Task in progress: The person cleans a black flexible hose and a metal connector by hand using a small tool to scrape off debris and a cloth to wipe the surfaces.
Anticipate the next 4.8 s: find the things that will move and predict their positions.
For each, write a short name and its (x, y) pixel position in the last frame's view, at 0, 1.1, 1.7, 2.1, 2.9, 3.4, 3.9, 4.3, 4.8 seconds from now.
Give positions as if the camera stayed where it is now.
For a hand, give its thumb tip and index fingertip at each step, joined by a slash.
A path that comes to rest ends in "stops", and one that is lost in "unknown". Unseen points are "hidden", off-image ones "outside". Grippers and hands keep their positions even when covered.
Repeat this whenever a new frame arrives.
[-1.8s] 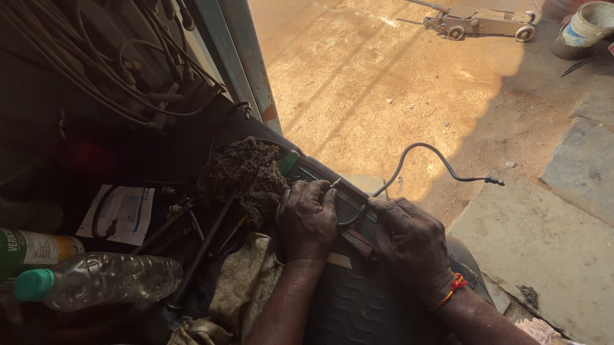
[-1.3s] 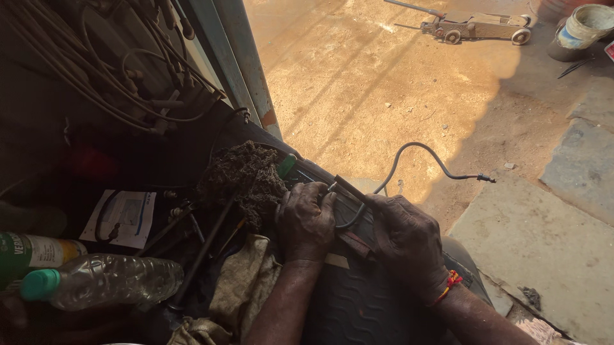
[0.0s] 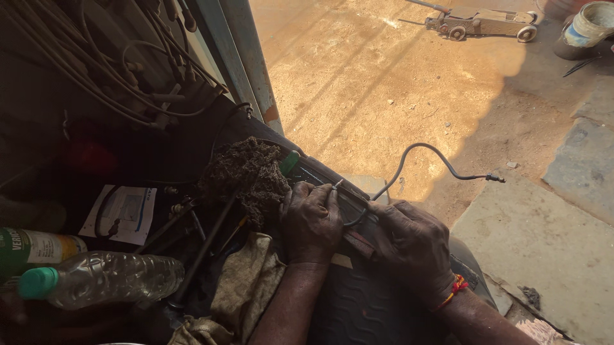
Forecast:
flat metal file blade: (360, 195) (358, 194) (348, 186) (353, 190) (360, 193) (361, 192) (361, 191) (361, 193) (350, 187)

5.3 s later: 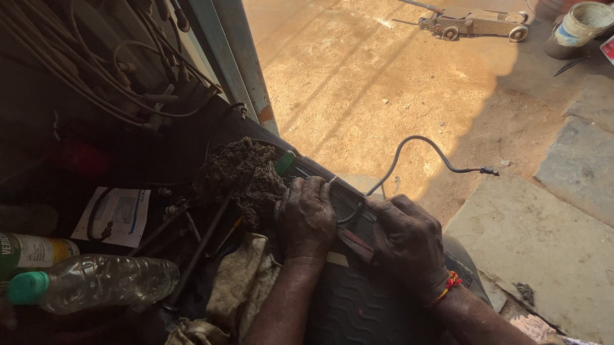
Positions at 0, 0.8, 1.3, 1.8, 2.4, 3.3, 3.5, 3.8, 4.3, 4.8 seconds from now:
bent black hose with metal connectors: (396, 155) (399, 156) (400, 162) (406, 174) stops
flat metal file blade: (354, 191) (366, 304) (340, 328) stops
folded reddish-brown sandpaper: (355, 243) (355, 243) (350, 244) (406, 240) (403, 251) (395, 244) (396, 245) (386, 239) (366, 207) (330, 185)
right hand: (379, 220)/(367, 195) (398, 320)/(382, 300) (353, 261)/(359, 231) (416, 237)/(395, 222) (411, 240)/(390, 228) (408, 226)/(379, 217) (410, 232)/(382, 220) (398, 235)/(376, 223) (376, 203)/(368, 196) (336, 180)/(335, 176)

